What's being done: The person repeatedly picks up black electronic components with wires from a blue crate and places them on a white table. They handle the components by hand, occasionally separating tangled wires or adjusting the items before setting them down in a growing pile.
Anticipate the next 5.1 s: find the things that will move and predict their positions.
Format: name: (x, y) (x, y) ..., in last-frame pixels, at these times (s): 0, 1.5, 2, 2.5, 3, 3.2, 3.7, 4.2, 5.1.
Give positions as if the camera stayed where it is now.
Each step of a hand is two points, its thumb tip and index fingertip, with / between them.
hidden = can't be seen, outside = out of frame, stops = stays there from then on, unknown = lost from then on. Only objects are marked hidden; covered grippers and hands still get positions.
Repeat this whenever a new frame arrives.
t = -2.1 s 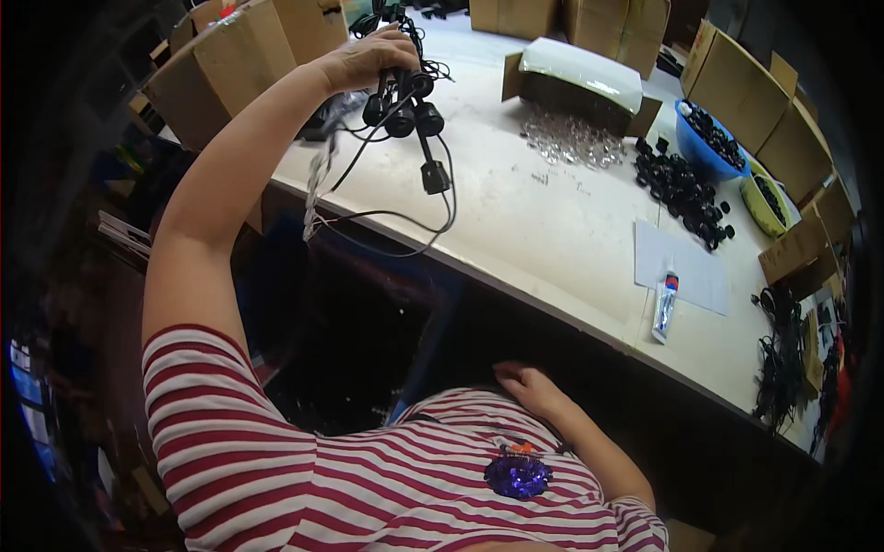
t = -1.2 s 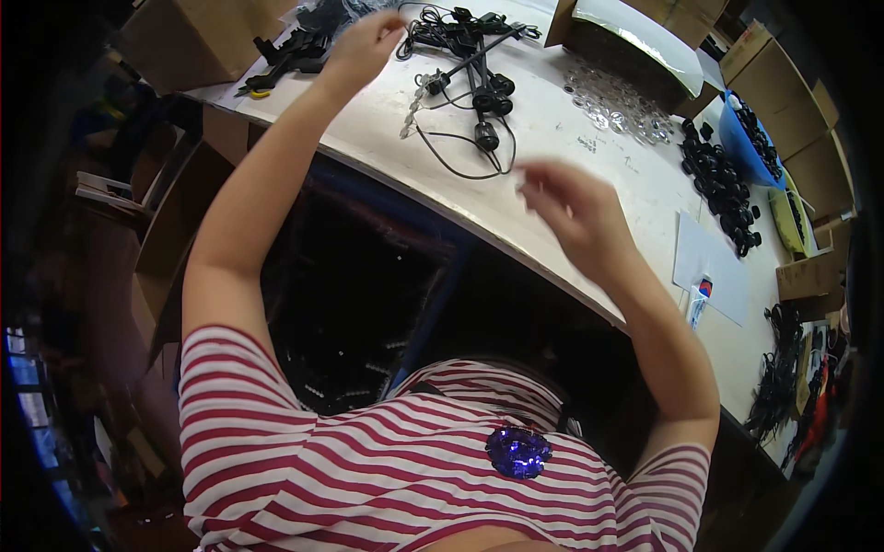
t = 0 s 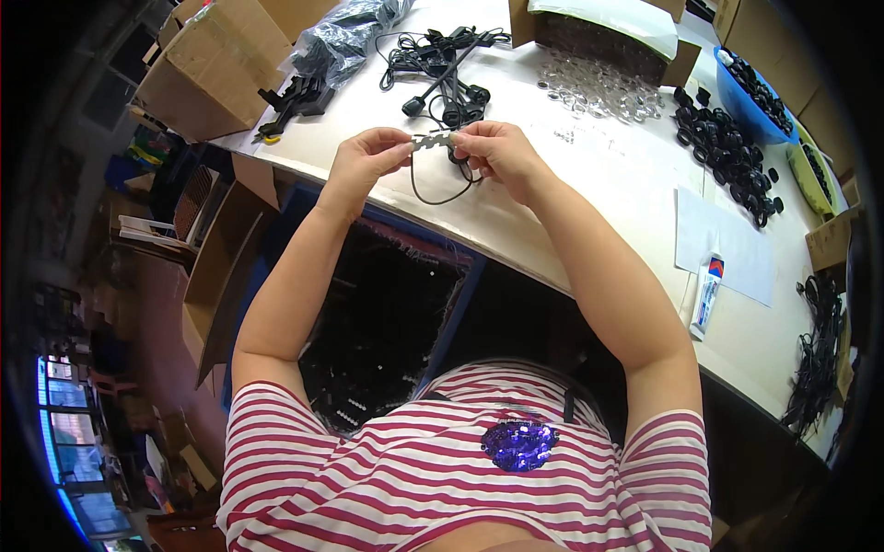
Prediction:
bundle of black wired components: (445, 91) (455, 98) stops
left hand: (409, 146)/(409, 140) (425, 141)/(425, 137) (428, 138)/(427, 133) (431, 136)/(429, 126) (431, 136)/(427, 126) (434, 137)/(430, 127) (433, 139)/(432, 129) (424, 119)/(426, 118) (441, 135)/(433, 137)
right hand: (455, 136)/(456, 145) (460, 135)/(459, 141) (461, 127)/(466, 135) (501, 96)/(504, 89) (457, 136)/(468, 133) (458, 135)/(465, 134) (457, 131)/(463, 132) (461, 121)/(463, 129) (467, 129)/(469, 134)

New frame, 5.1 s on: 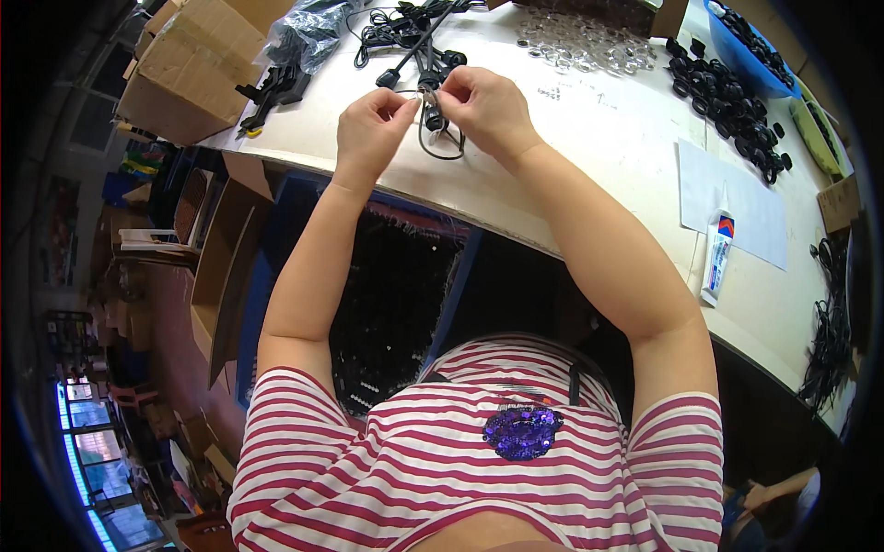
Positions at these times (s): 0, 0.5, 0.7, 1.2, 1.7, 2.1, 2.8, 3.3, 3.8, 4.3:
bundle of black wired components: (428, 63) (431, 63) (431, 63) (429, 64) (430, 56) (431, 60) (421, 65) (425, 61) (410, 57) (373, 63)
left hand: (416, 104)/(408, 107) (385, 84)/(378, 76) (414, 99)/(408, 99) (423, 106)/(430, 109) (423, 104)/(423, 106) (400, 79)/(397, 95) (414, 66)/(399, 76) (410, 45)/(403, 56) (426, 65)/(410, 62) (369, 52)/(357, 56)
right hand: (442, 94)/(445, 99) (436, 89)/(437, 95) (434, 91)/(435, 100) (435, 94)/(433, 107) (432, 89)/(437, 98) (449, 86)/(465, 89) (443, 122)/(440, 98) (461, 104)/(450, 86) (463, 109)/(448, 94) (468, 105)/(453, 93)

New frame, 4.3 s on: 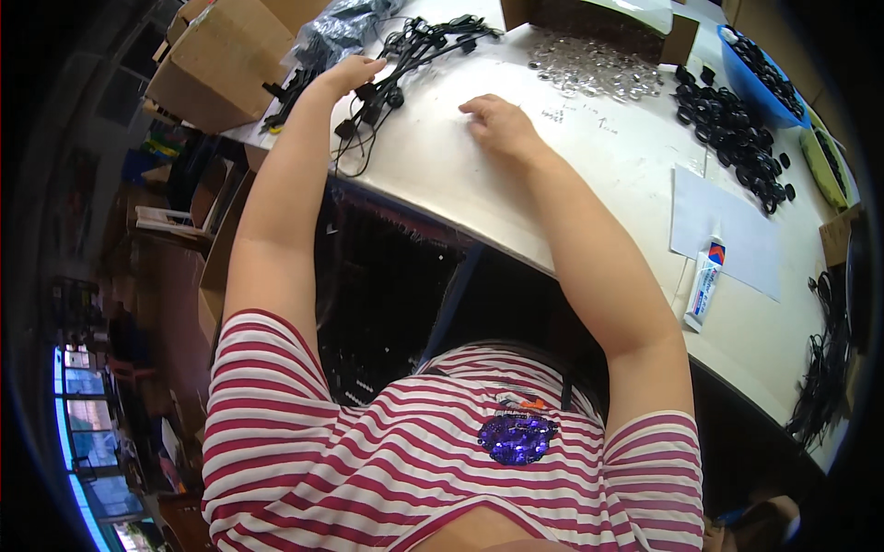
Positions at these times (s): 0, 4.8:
left hand: (388, 66)/(377, 69) (422, 323)/(427, 325)
right hand: (475, 124)/(462, 112) (395, 240)/(379, 232)

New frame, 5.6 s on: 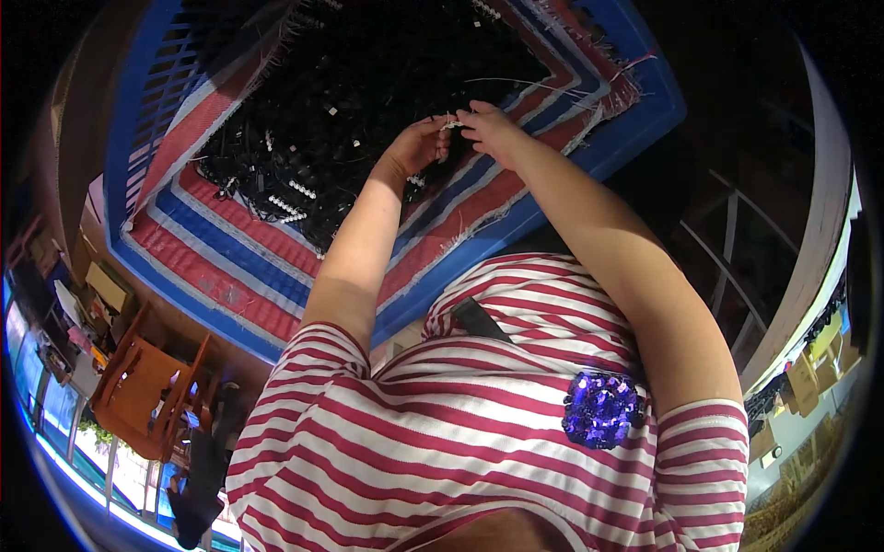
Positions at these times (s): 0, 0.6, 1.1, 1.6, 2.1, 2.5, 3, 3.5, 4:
bundle of black wired components: (445, 108) (443, 107) (453, 101) (457, 111) (481, 107) (475, 109) (483, 108) (481, 97) (455, 138)
left hand: (442, 119)/(452, 120) (396, 104)/(419, 115) (459, 97)/(471, 100) (431, 113)/(434, 110) (471, 94)/(476, 101) (453, 87)/(480, 103) (506, 100)/(510, 114) (486, 88)/(483, 103) (476, 139)/(445, 163)
right hand: (453, 114)/(470, 108) (474, 118)/(472, 109) (492, 125)/(487, 115) (523, 125)/(516, 115) (526, 131)/(518, 122) (528, 137)/(519, 135) (502, 155)/(491, 152) (580, 185)/(571, 158) (636, 216)/(635, 196)

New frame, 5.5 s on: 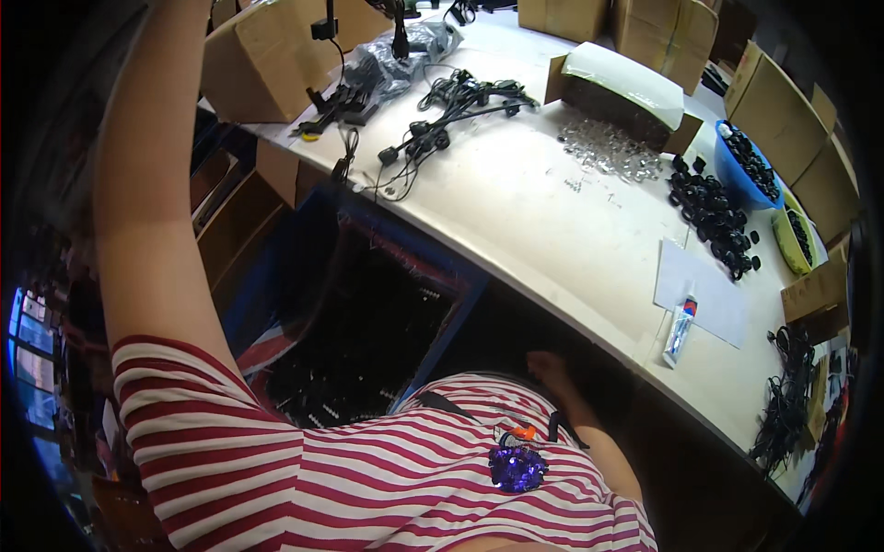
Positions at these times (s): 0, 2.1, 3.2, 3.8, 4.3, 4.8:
bundle of black wired components: (380, 28) outside (413, 149) (417, 143) stops
right hand: (528, 364)/(528, 356) (432, 4)/(438, 6) (415, 207)/(418, 215) (418, 195)/(414, 199) (421, 183)/(421, 180) (424, 181)/(425, 189)

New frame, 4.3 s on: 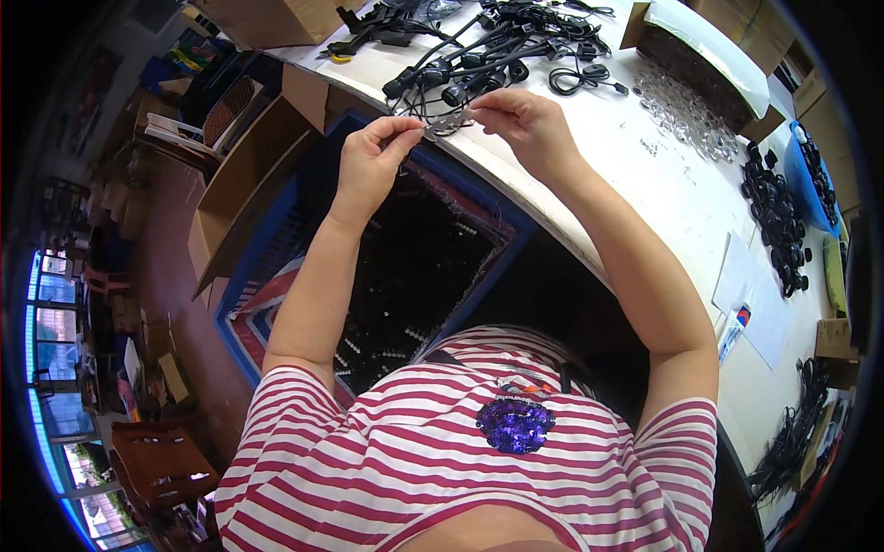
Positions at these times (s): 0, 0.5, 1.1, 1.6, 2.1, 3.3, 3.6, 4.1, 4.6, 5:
bundle of black wired components: (478, 66) (479, 65) (476, 66) (479, 66) (480, 67) (481, 72) (476, 73) (517, 59) (533, 54) (487, 66)
left hand: (418, 135)/(421, 129) (430, 134)/(434, 129) (450, 132)/(450, 127) (455, 131)/(457, 130) (452, 128)/(454, 119) (455, 144)/(458, 138) (446, 145)/(453, 134) (426, 133)/(434, 131) (429, 120)/(429, 117) (447, 129)/(452, 120)
right hand: (474, 116)/(474, 113) (478, 115)/(478, 124) (475, 126)/(482, 119) (473, 121)/(480, 128) (467, 130)/(468, 126) (475, 129)/(481, 130) (463, 133)/(468, 123) (423, 133)/(431, 123) (454, 136)/(467, 131) (492, 112)/(495, 98)

